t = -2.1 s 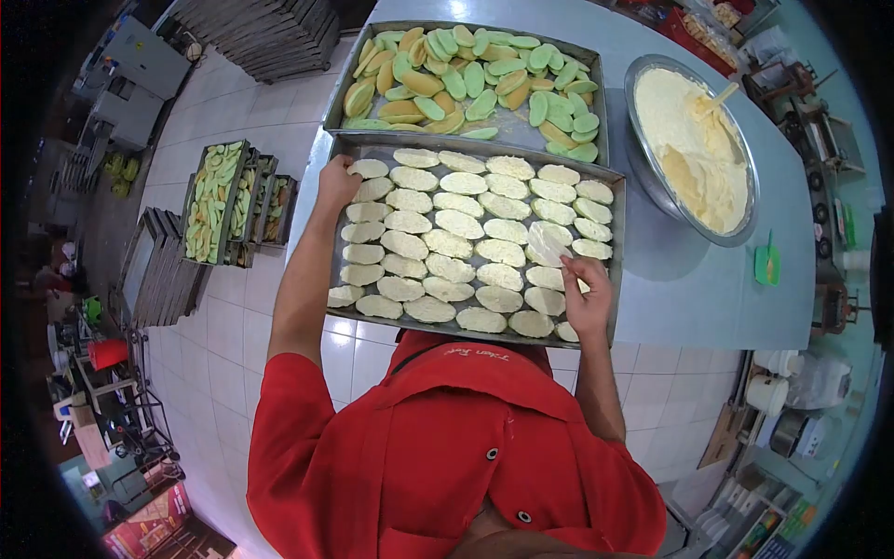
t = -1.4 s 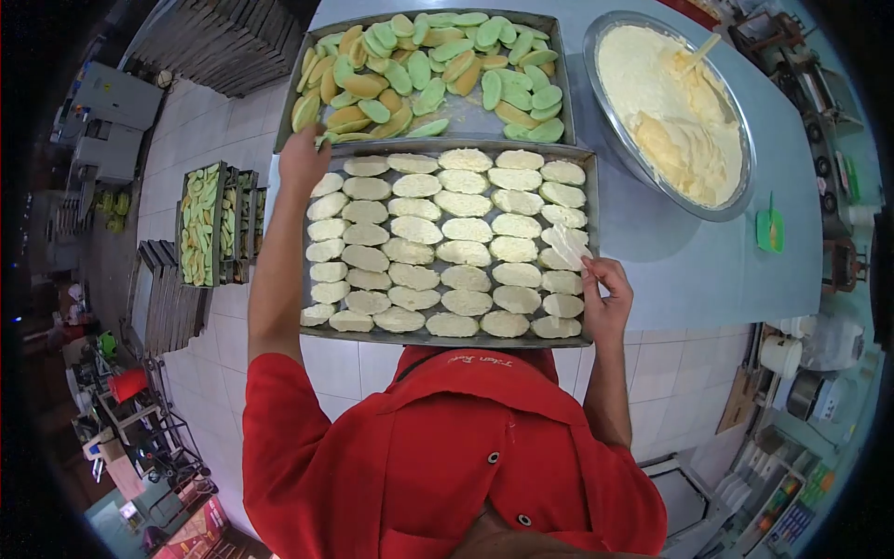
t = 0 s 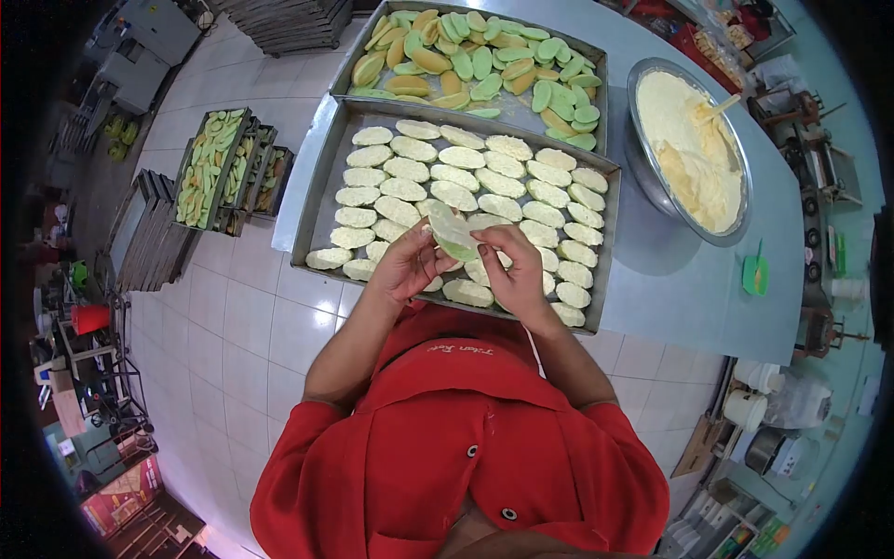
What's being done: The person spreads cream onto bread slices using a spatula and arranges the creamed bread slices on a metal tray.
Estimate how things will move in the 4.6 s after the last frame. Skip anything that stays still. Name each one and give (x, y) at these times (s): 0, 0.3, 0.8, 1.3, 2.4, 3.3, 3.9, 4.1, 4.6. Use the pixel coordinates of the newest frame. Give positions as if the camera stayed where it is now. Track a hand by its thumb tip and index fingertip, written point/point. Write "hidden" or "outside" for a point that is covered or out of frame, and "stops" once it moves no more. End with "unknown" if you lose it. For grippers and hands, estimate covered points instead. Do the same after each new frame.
clear plastic spatula: (455, 228) (469, 226) (451, 252) (511, 205) (545, 255) (625, 250) (702, 194) (687, 156) (676, 164)
oval green bread slice: (451, 236) (434, 244) (434, 242) (454, 242) (378, 119) hidden hidden hidden (377, 118)
oval green bread slice: hidden hidden hidden hidden hidden hidden (447, 58) (449, 67) (406, 217)
left hand: (425, 227)/(449, 212) (410, 232)/(434, 220) (407, 218)/(432, 212) (433, 222)/(458, 211) (358, 121)/(367, 108) (447, 102)/(448, 87) (455, 72)/(443, 48) (455, 79)/(441, 61) (398, 225)/(391, 189)
right hand: (487, 248)/(477, 235) (506, 243)/(495, 231) (494, 274)/(469, 257) (542, 226)/(534, 215) (563, 281)/(560, 269) (637, 276)/(639, 262) (717, 219)/(716, 208) (711, 175)/(704, 160) (696, 180)/(686, 175)

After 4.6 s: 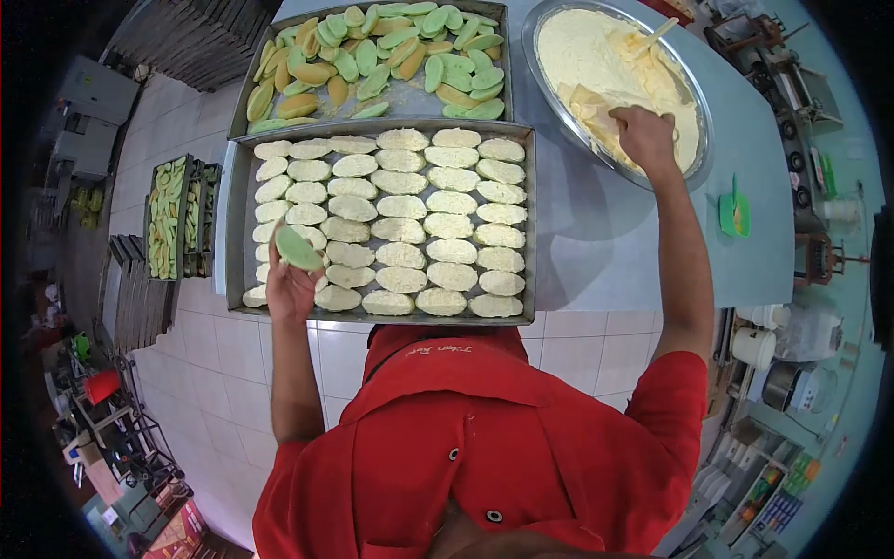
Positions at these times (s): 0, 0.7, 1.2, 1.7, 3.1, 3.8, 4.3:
clear plastic spatula: (598, 109) (495, 155) (326, 263) (309, 275) (385, 244) (380, 251) (406, 239)
oval green bread slice: (298, 249) (348, 260) (331, 269) (330, 274) (233, 273) (240, 268) (237, 265)
left hand: (286, 262)/(279, 225) (324, 272)/(334, 232) (300, 280)/(320, 244) (299, 283)/(320, 251) (240, 285)/(221, 278) (230, 291)/(222, 278) (226, 278)/(223, 265)
right hand: (627, 122)/(614, 119) (517, 182)/(514, 169) (365, 275)/(345, 266) (354, 272)/(333, 266) (422, 256)/(410, 250) (412, 271)/(401, 262) (434, 256)/(425, 246)

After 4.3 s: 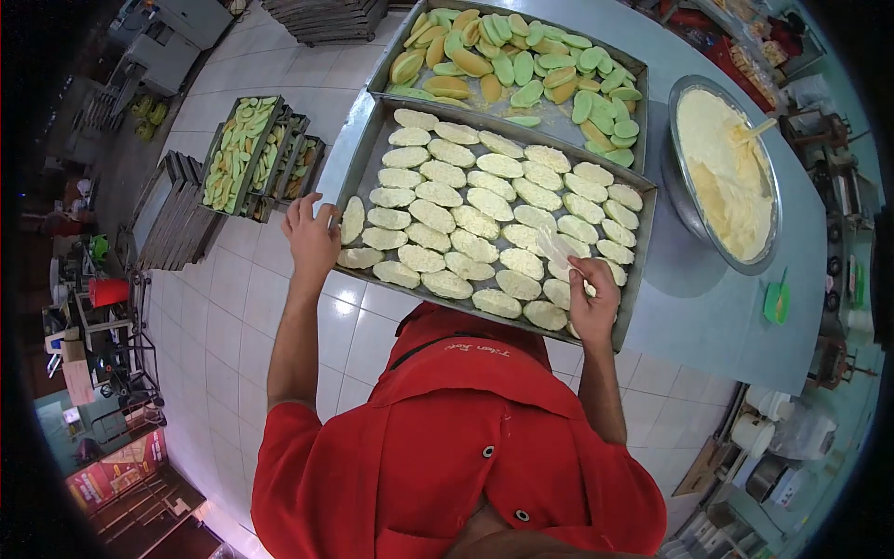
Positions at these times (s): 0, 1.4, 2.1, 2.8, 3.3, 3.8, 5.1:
clear plastic spatula: (557, 250) (644, 277) (618, 270) (651, 294) (646, 287) (580, 267) (479, 244)
oval green bread slice: hidden hidden hidden hidden (569, 101) (492, 180) (466, 245)
left hand: (333, 228)/(335, 213) (566, 81)/(557, 66) (550, 103)/(544, 94) (570, 102)/(552, 96) (570, 99)/(564, 93) (480, 159)/(505, 167) (435, 227)/(464, 220)
right hand: (577, 273)/(574, 262) (658, 294)/(657, 287) (631, 289)/(632, 282) (661, 313)/(660, 306) (655, 306)/(656, 297) (593, 287)/(591, 280) (515, 265)/(503, 254)

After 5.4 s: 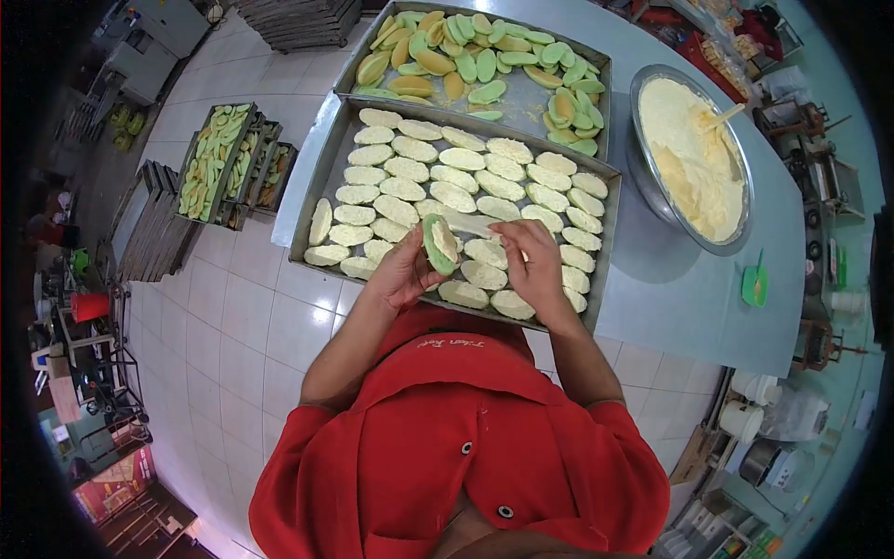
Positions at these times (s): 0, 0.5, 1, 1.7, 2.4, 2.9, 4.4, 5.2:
clear plastic spatula: (471, 224) (451, 244) (479, 226) (515, 236) (555, 224) (599, 246) (503, 204) (480, 222)
oval green bread slice: (440, 243) (431, 244) (401, 249) (329, 175) (343, 170) hidden (336, 175) (336, 175)
oval green bread slice: hidden hidden hidden hidden hidden (505, 97) (478, 203) (458, 225)
left hand: (413, 222)/(443, 224) (402, 219)/(441, 223) (381, 236)/(406, 222) (325, 196)/(319, 175) (329, 167)/(330, 158) (507, 100)/(506, 92) (460, 197)/(477, 177) (439, 218)/(452, 200)
right hand: (507, 240)/(497, 228) (489, 265)/(475, 250) (506, 253)/(500, 243) (536, 258)/(531, 248) (571, 246)/(568, 235) (607, 276)/(606, 267) (527, 226)/(523, 212) (513, 239)/(501, 227)

